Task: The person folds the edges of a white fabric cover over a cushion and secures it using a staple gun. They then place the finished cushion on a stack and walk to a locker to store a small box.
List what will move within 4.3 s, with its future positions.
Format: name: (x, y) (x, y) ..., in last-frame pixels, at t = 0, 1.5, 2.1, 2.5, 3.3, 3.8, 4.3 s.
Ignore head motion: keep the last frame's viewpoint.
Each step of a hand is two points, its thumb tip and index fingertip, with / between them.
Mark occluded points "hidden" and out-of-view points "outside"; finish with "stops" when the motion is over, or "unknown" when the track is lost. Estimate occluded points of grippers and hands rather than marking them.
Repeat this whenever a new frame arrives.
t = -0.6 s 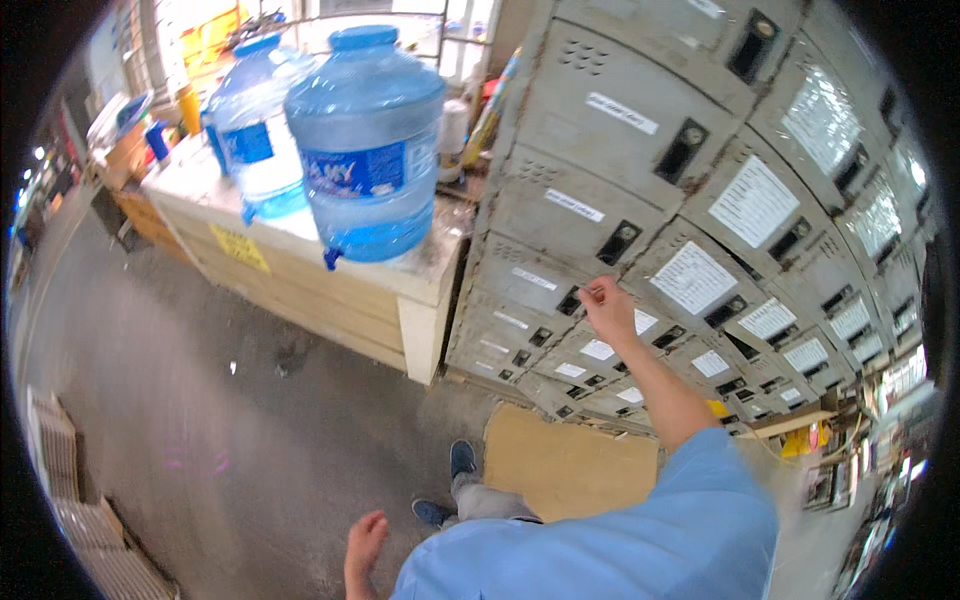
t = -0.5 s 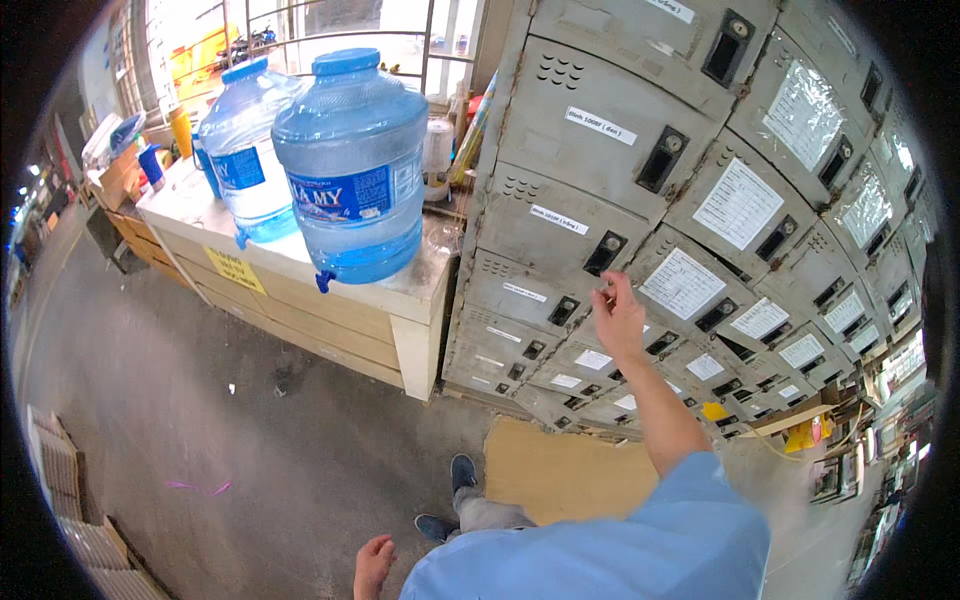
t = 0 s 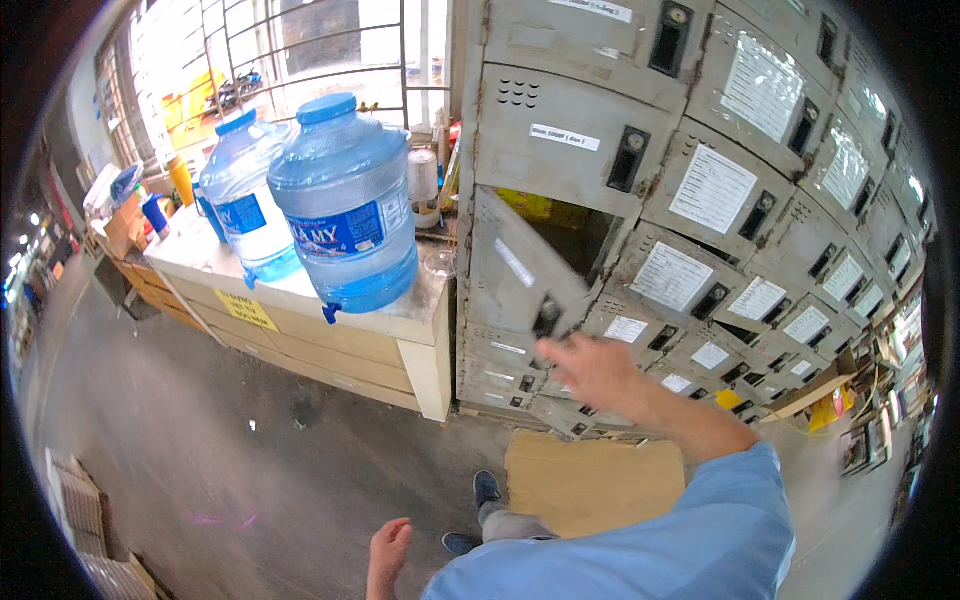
gray metal locker door with white label: (522, 276) (463, 294) (555, 237) hidden hidden hidden hidden
small yellow and green box: hidden (527, 263) (585, 414) (417, 412) outside hidden hidden
left hand: (413, 526)/(412, 519) (461, 393)/(454, 376) (597, 303)/(592, 273) (401, 418)/(400, 398) outside unknown
right hand: (567, 371)/(562, 344) (541, 282)/(546, 258) (583, 415)/(581, 405) (423, 424)/(414, 412) (182, 598)/(178, 593) unknown

